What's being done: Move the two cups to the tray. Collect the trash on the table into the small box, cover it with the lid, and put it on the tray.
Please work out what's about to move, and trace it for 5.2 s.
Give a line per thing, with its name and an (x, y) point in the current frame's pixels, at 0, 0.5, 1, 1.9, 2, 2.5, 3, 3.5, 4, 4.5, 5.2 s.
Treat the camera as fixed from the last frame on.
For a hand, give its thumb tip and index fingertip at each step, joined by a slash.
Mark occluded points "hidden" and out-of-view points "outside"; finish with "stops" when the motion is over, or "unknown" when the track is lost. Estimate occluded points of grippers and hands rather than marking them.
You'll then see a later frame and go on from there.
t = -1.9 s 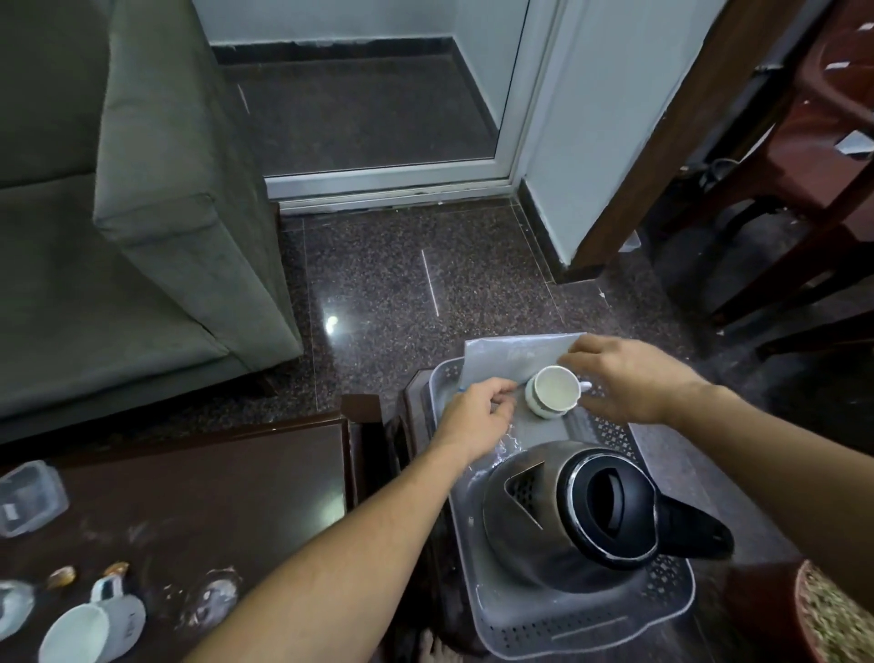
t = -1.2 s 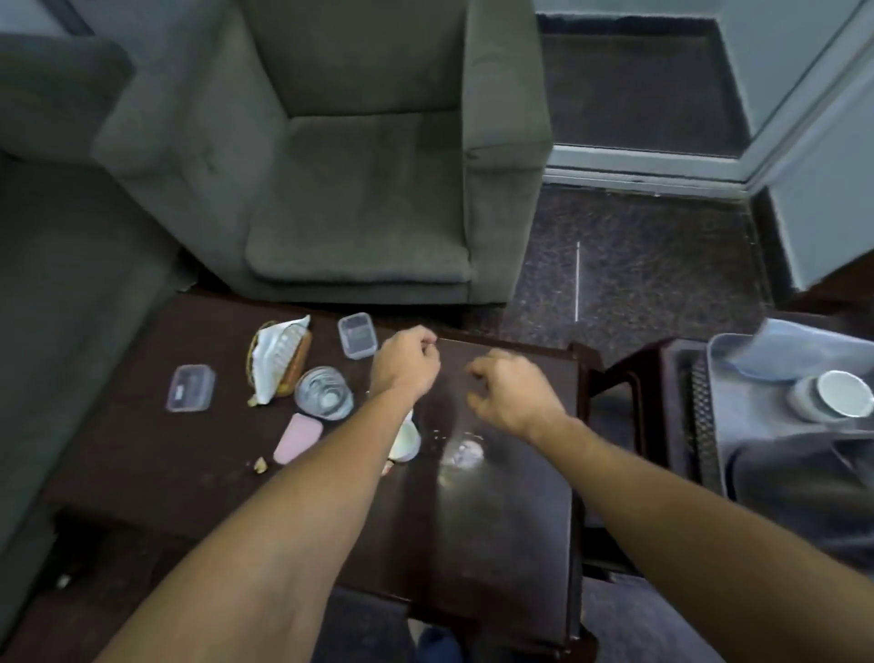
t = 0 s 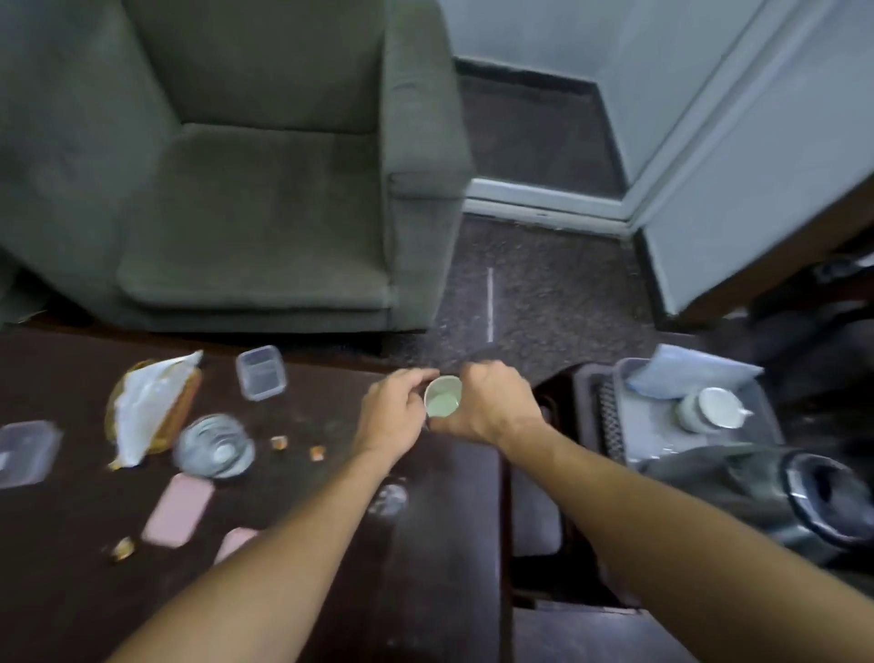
white cup: (442, 398) (776, 362) (785, 411) (795, 420) (789, 421) (796, 434) (795, 433) (798, 438) (798, 438) hidden hidden
small clear plastic box: (261, 372) (261, 372) (261, 372) (261, 372) (261, 372) (261, 372) (261, 372) (261, 372) (261, 372) (261, 372) (279, 363)
left hand: (406, 402)/(436, 375) (726, 360)/(756, 343) (711, 410)/(719, 430) (741, 368)/(759, 404) (744, 368)/(764, 406) (768, 373)/(765, 416) (745, 387)/(756, 423) (756, 369)/(745, 409) (526, 317)/(528, 325) (271, 384)/(278, 381) (259, 358)/(253, 356)
right hand: (427, 423)/(460, 393) (746, 367)/(820, 370) (759, 410)/(813, 412) (755, 419)/(800, 424) (751, 422)/(793, 425) (747, 433)/(796, 427) (752, 442)/(804, 431) (740, 409)/(791, 416) (561, 319)/(556, 329) (307, 391)/(298, 400) (309, 376)/(308, 384)

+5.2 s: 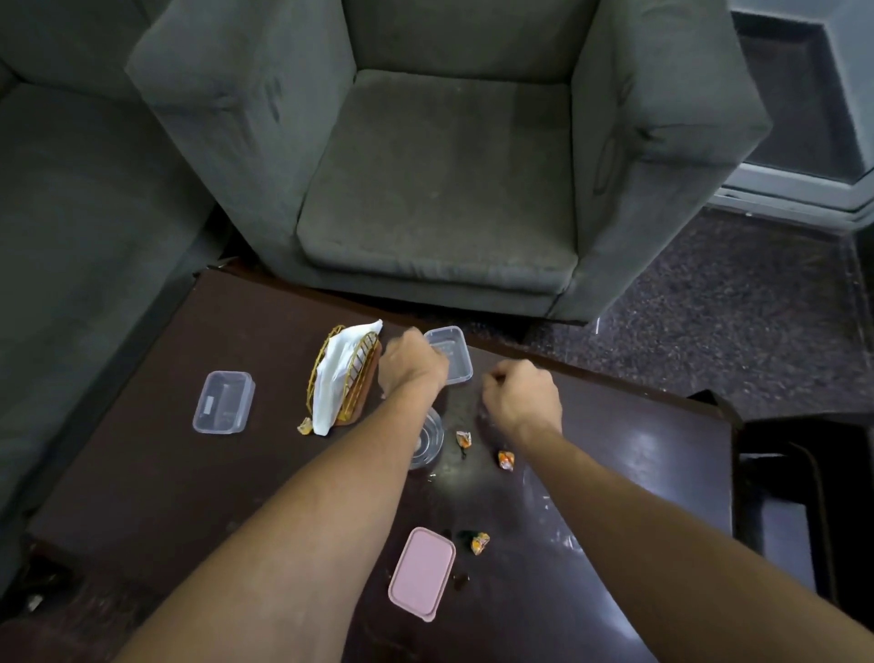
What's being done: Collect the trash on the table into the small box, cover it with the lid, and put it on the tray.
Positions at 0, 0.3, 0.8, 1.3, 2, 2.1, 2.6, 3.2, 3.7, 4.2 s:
small clear plastic box: (449, 354) (449, 353) (539, 396) (570, 476) (574, 487) stops
small candy wrapper: (463, 440) (463, 440) (463, 440) (463, 440) (463, 434) (464, 434) (464, 430) hidden hidden (558, 469)
orange candy wrapper: (505, 461) (505, 461) (505, 461) (504, 458) (503, 453) (502, 451) (513, 443) (547, 484) stops
left hand: (433, 346)/(421, 341) (426, 350)/(432, 357) (514, 388)/(517, 399) (534, 460)/(540, 474) (481, 446)/(470, 433) (484, 450)/(471, 435) (476, 447)/(457, 421) (478, 460)/(451, 443) (560, 462)/(551, 457) (479, 470)/(485, 458)
right hand: (494, 377)/(487, 385) (472, 357)/(465, 361) (560, 410)/(554, 415) (591, 501)/(582, 511) (520, 458)/(519, 462) (513, 451)/(518, 456) (512, 450)/(523, 449) (566, 473)/(574, 467) (592, 489)/(591, 502) (529, 518)/(531, 522)

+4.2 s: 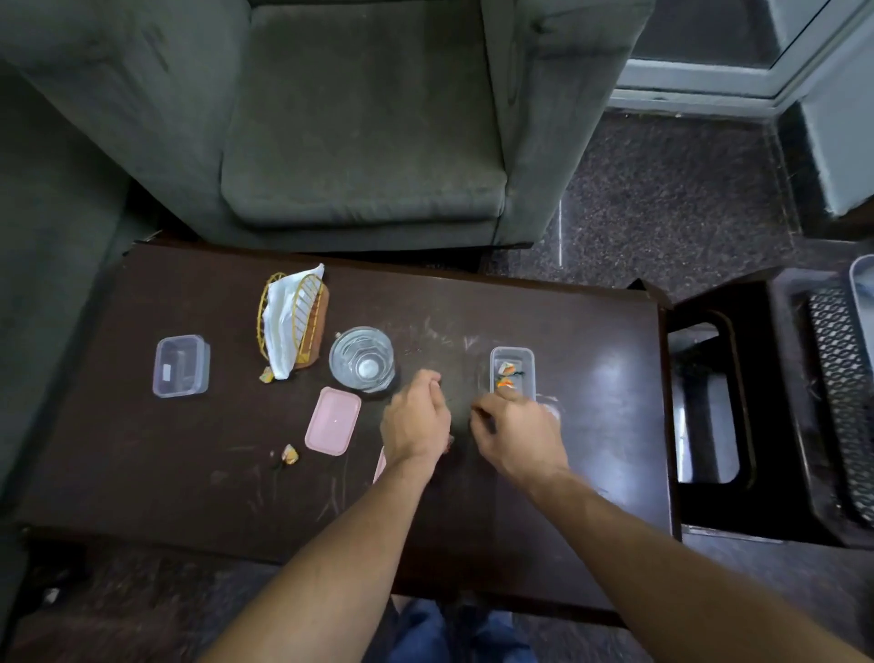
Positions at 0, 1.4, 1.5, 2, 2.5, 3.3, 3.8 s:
pink lid: (381, 466) (399, 489) (401, 467) (445, 412) (524, 376) (513, 377) (513, 378)
left hand: (429, 384)/(435, 374) (424, 452)/(395, 432) (423, 467)/(392, 441) (466, 396)/(447, 377) (517, 348)/(537, 347) (504, 350)/(515, 343) (508, 349)/(511, 343)
right hand: (479, 415)/(481, 418) (492, 429)/(499, 430) (479, 435)/(489, 437) (473, 420)/(476, 405) (501, 387)/(540, 350) (479, 391)/(530, 377) (479, 389)/(542, 375)

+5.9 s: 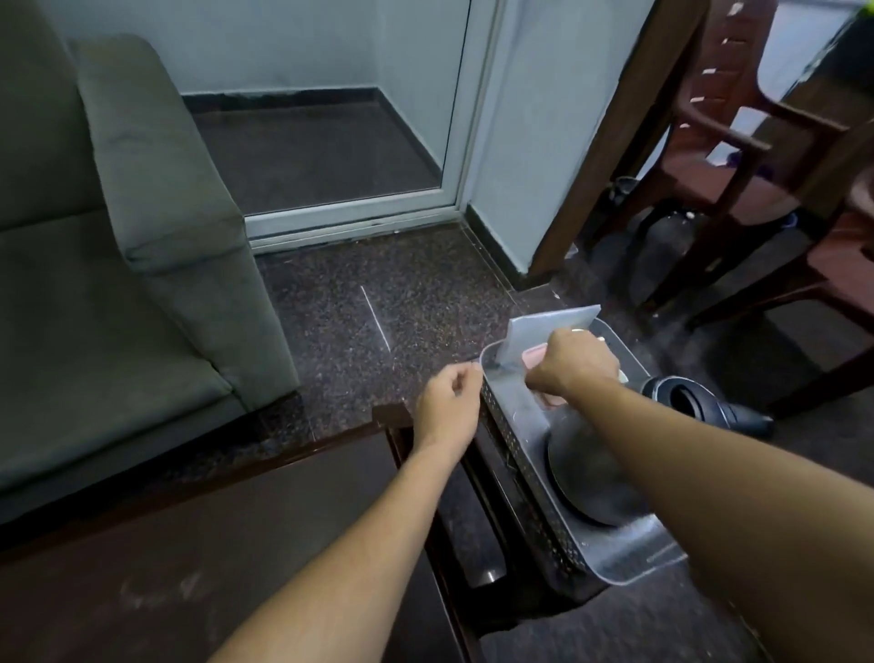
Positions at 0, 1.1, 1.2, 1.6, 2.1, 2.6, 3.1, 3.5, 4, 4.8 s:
small clear plastic box: (544, 376) (572, 398) hidden hidden hidden hidden hidden hidden hidden hidden
pink lid: (538, 361) (579, 394) hidden hidden hidden hidden hidden hidden hidden hidden
left hand: (479, 366)/(487, 376) (407, 409)/(421, 432) (365, 414)/(379, 438) (134, 567)/(159, 561) outside outside outside outside outside outside
right hand: (546, 376)/(556, 366) (536, 368)/(554, 366) (494, 359)/(521, 371) (195, 576)/(216, 589) outside outside outside outside outside outside

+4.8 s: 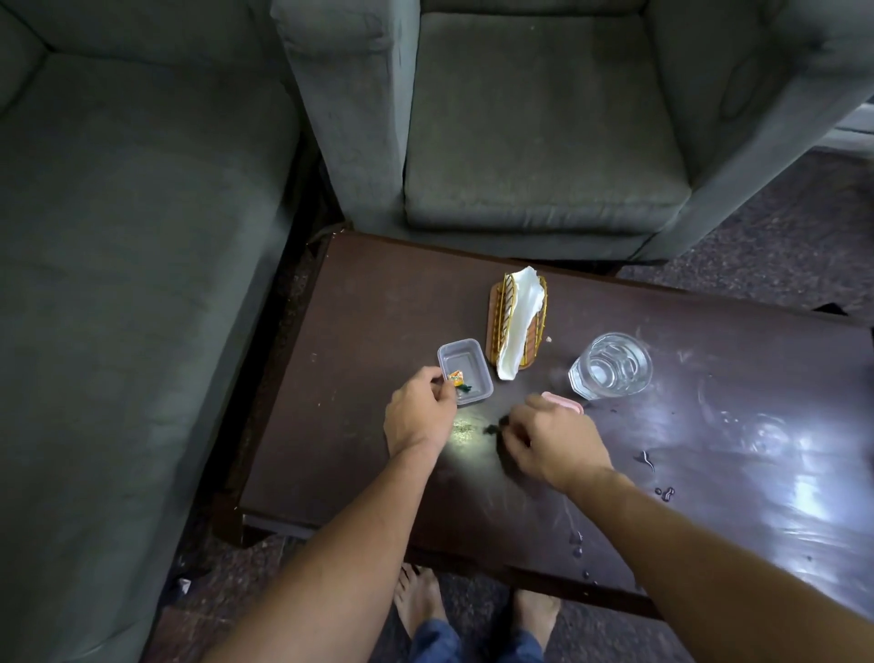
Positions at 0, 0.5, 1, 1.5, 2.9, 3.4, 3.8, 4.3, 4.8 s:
small clear plastic box: (466, 372) (469, 376) (478, 391) (475, 391) (476, 398) (499, 407) outside hidden hidden
pink lid: (563, 405) (557, 411) (552, 417) (508, 393) (477, 392) (504, 401) outside hidden hidden
yellow and green candy wrapper: (497, 429) (465, 357) (476, 376) hidden hidden hidden hidden hidden hidden
yellow candy wrapper: (459, 381) (463, 384) (473, 401) hidden hidden hidden hidden hidden hidden
left hand: (448, 380)/(445, 370) (456, 386)/(450, 376) (464, 404)/(460, 392) (446, 368)/(452, 372) (468, 367)/(458, 375) (482, 377)/(475, 383) (865, 246)/(842, 256) unknown
right hand: (506, 430)/(519, 431) (516, 380)/(523, 386) (532, 433)/(574, 418) (491, 417)/(528, 397) (454, 420)/(506, 399) (482, 426)/(523, 412) outside unknown

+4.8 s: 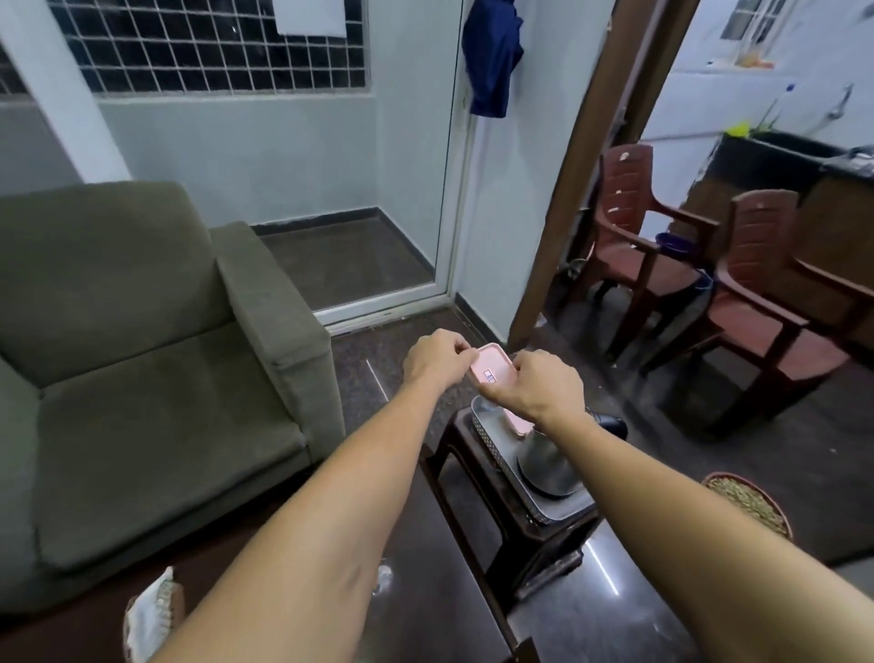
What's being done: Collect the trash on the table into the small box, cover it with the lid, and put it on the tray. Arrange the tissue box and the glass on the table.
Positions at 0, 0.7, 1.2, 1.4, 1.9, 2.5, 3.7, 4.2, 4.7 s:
small clear plastic box: (492, 370) (506, 403) (499, 408) (499, 409) (499, 414) (468, 430) hidden hidden hidden
pink lid: (492, 366) (505, 401) (499, 406) (498, 405) (498, 411) (466, 427) hidden hidden hidden
wicker tissue holder with white tissues: (153, 618) (153, 618) (153, 618) (153, 618) (153, 618) (153, 618) (161, 622) (153, 624) (125, 621)
left hand: (474, 353)/(473, 359) (493, 403)/(493, 406) (485, 408)/(483, 409) (485, 411)/(481, 410) (488, 396)/(485, 402) (318, 445)/(317, 444) (119, 613)/(115, 605) (132, 620)/(140, 605) (121, 626)/(96, 604)
right hand: (475, 379)/(515, 386) (499, 419)/(516, 414) (502, 421)/(502, 424) (499, 426)/(500, 428) (502, 412)/(506, 414) (334, 448)/(343, 452) (163, 608)/(154, 624) (155, 621)/(153, 627) (177, 585)/(183, 570)

